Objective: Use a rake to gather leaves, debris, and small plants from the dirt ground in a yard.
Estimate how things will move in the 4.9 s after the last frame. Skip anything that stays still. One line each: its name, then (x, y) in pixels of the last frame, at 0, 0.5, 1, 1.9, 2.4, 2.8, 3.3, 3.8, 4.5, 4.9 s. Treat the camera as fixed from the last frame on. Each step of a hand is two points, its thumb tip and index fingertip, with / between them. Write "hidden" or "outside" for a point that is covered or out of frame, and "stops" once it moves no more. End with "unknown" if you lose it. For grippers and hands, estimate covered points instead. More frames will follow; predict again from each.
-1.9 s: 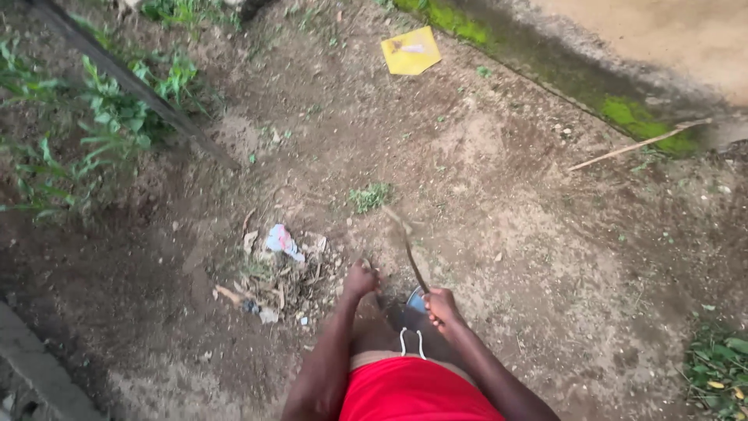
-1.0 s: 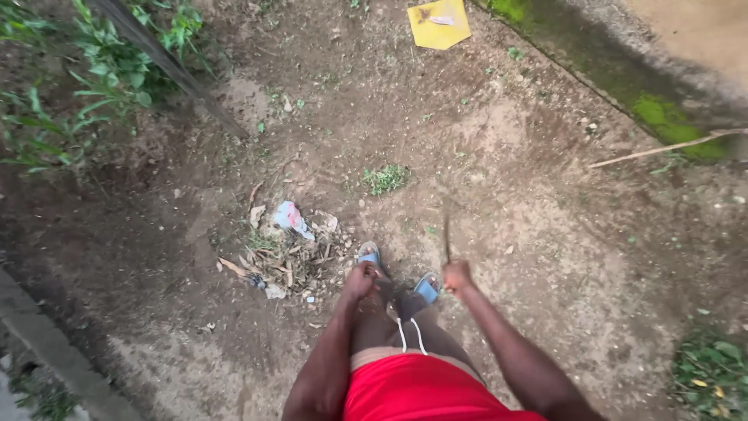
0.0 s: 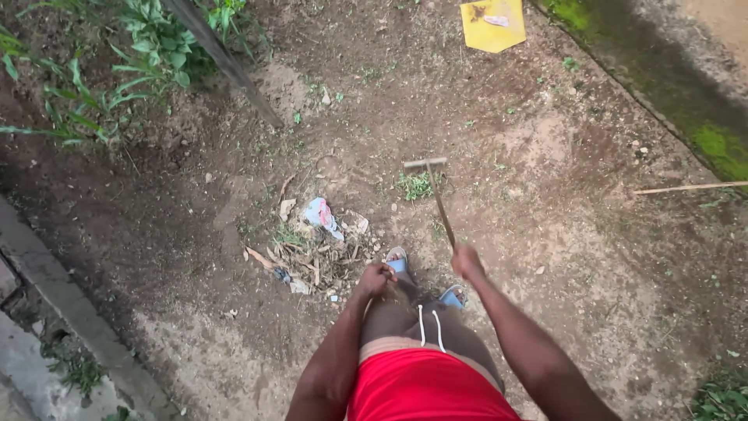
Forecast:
long-handled rake: (441, 207) (451, 246) (406, 205) (508, 210) (489, 220) (452, 278) (470, 293) (471, 312) (462, 324) (431, 308)
small clump of green grass: (418, 185) (429, 210) (436, 217) (436, 217) (436, 217) (434, 228) (425, 225) stops
left hand: (390, 272)/(394, 272) (380, 262)/(380, 265) (385, 266)/(384, 270) (398, 268)/(404, 268) (380, 286)/(384, 290) (382, 292)/(386, 296) (350, 323)/(356, 321) outside/(336, 418) outside (271, 379)/(277, 377)
right hand: (454, 253)/(455, 256) (474, 310)/(472, 307) (423, 249)/(424, 251) (508, 249)/(509, 260) (472, 261)/(476, 264) (452, 337)/(450, 336) (473, 347)/(475, 352) (481, 358)/(481, 364) (462, 366)/(462, 371) (430, 339)/(433, 342)

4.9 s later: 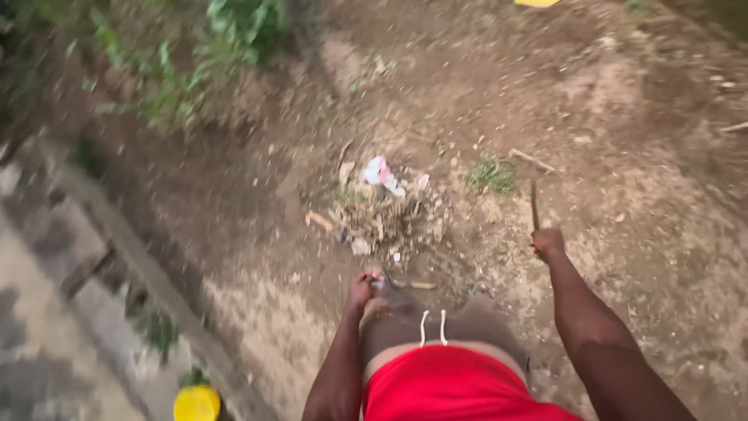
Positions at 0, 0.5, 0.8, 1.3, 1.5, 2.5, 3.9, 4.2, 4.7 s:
long-handled rake: (534, 201) (438, 194) (409, 171) (427, 167) (399, 164) (297, 160) (285, 114) (281, 135) (302, 181)
small clump of green grass: (491, 175) (471, 168) (429, 152) (416, 147) (416, 147) (351, 138) (389, 191) stops
pile of dry twigs and debris: (380, 216) (380, 216) (380, 216) (380, 216) (380, 216) (293, 149) (303, 161) stops
crumpled white and pink plastic bag: (381, 174) (381, 174) (381, 174) (381, 174) (381, 174) (305, 120) (300, 120) stops
left hand: (374, 274)/(379, 273) (347, 226)/(353, 227) (369, 206)/(374, 208) (362, 187)/(367, 192) (340, 179)/(342, 183) (261, 136)/(266, 140) (227, 129)/(233, 130) (197, 128)/(201, 131) (226, 126)/(235, 124)
right hand: (536, 234)/(538, 237) (418, 221)/(416, 223) (401, 211)/(400, 213) (405, 201)/(402, 209) (371, 199)/(374, 203) (263, 206)/(269, 206) (270, 155)/(278, 161) (281, 168)/(284, 170) (311, 234)/(318, 233)

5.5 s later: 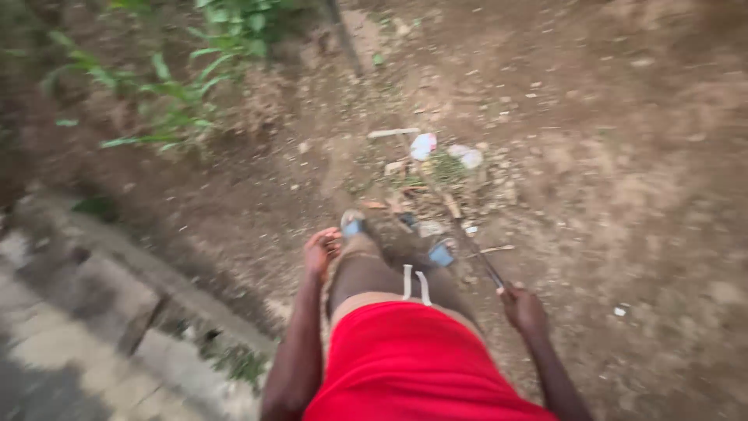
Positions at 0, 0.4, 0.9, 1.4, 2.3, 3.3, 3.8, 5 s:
long-handled rake: (450, 208) (451, 230) (479, 288) (564, 272) outside outside outside outside
left hand: (330, 233)/(335, 228) (358, 195)/(365, 191) (455, 268)/(456, 273) (541, 310)/(525, 308) (732, 348)/(717, 340) outside outside outside
right hand: (502, 288)/(505, 286) (473, 327)/(477, 327) (437, 393)/(444, 390) (498, 342)/(496, 335) (704, 373)/(697, 369) outside outside outside

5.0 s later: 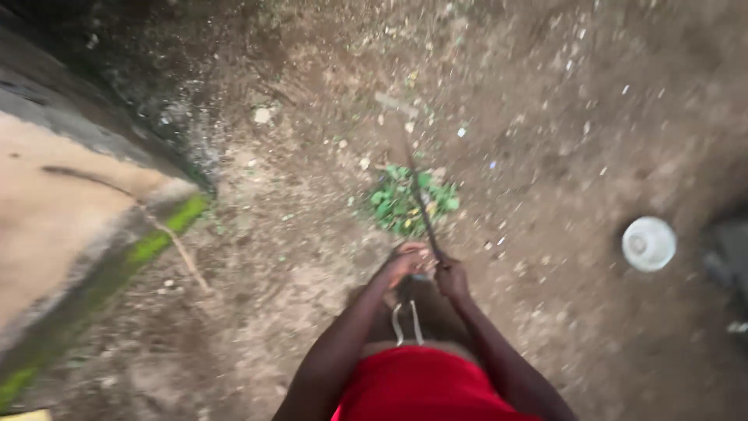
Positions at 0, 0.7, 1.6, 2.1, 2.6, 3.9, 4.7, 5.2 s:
long-handled rake: (418, 196) (416, 212) (442, 201) (415, 241) (401, 238) (399, 217) (381, 259) (408, 238)
pile of green leafy weeds: (410, 200) (401, 192) (389, 204) (388, 205) (360, 194) (370, 207) (367, 210) (375, 219)
left hand: (423, 249)/(424, 244) (349, 245)/(352, 243) (334, 243)/(337, 243) (305, 243)/(312, 245) (360, 230)/(363, 232) (317, 233)/(318, 236) (325, 234)/(330, 234) (388, 264)/(394, 264)
right hand: (439, 262)/(433, 254) (440, 255)/(442, 261) (456, 248)/(458, 253) (408, 295)/(410, 297) (410, 306)/(404, 303) (413, 272)/(414, 271) (415, 324)/(410, 319) (419, 304)/(418, 297)

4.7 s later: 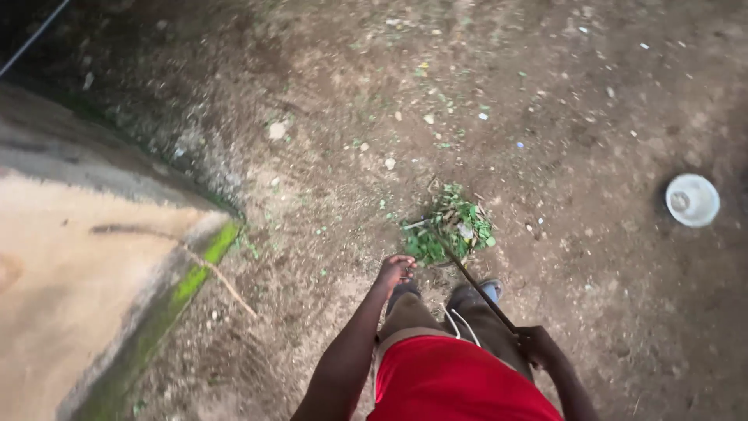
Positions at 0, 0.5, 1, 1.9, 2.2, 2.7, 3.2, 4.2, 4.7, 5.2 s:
long-handled rake: (465, 274) (497, 251) (497, 250) (483, 354) (474, 362) (498, 281) (483, 273) (440, 243) (433, 317) (448, 370)
pile of green leafy weeds: (449, 229) (468, 240) (488, 259) (463, 291) (451, 292) (438, 268) (438, 268) (438, 268) (435, 281) (452, 309)
left hand: (412, 261)/(414, 259) (493, 285)/(494, 282) (497, 317)/(498, 307) (468, 371)/(468, 370) (443, 367)/(444, 369) (422, 337)/(423, 337) (402, 330)/(408, 326) (363, 316)/(369, 313) (379, 314)/(387, 315) (393, 323)/(398, 323)
right hand: (520, 337)/(511, 332) (525, 318)/(520, 310) (501, 297)/(504, 296) (489, 415)/(487, 409) outside/(480, 420) (496, 330)/(497, 332) (484, 324)/(485, 328) (456, 296)/(459, 298) (460, 374)/(459, 366) outside

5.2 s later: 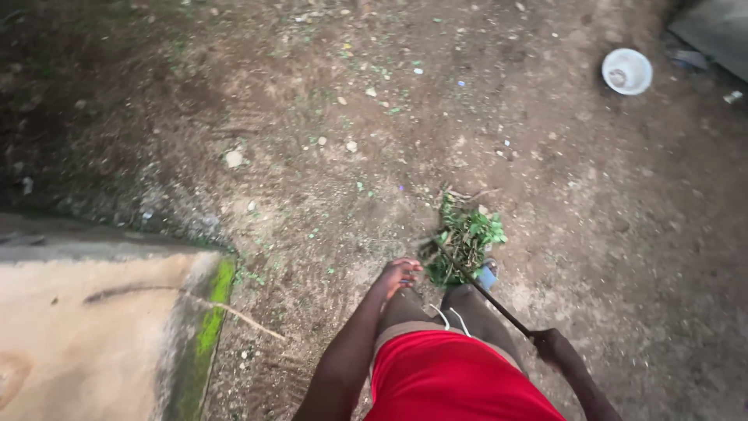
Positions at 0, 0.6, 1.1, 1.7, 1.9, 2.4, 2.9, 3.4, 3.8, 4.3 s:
long-handled rake: (482, 291) (481, 217) (499, 303) (526, 322) (518, 292) (500, 281) (531, 335) (570, 294) (551, 334) (575, 352)
pile of green leafy weeds: (463, 241) (461, 246) (470, 260) (499, 304) (500, 308) (500, 308) (519, 315) (520, 321) (520, 321) (530, 322)
left hand: (414, 264)/(419, 264) (406, 269)/(411, 266) (417, 278)/(422, 277) (455, 314)/(459, 309) (453, 323)/(457, 317) (417, 350)/(420, 343) (455, 311)/(460, 306) (467, 320)/(471, 315) (447, 323)/(452, 318) (452, 322)/(456, 317)
right hand: (534, 338)/(528, 333) (509, 269)/(510, 276) (522, 357)/(524, 359) (555, 383)/(550, 382) (544, 346)/(541, 354) (520, 326)/(521, 326) (558, 412)/(556, 402) (587, 354)/(584, 347) (547, 375)/(546, 384) (593, 409)/(580, 404)

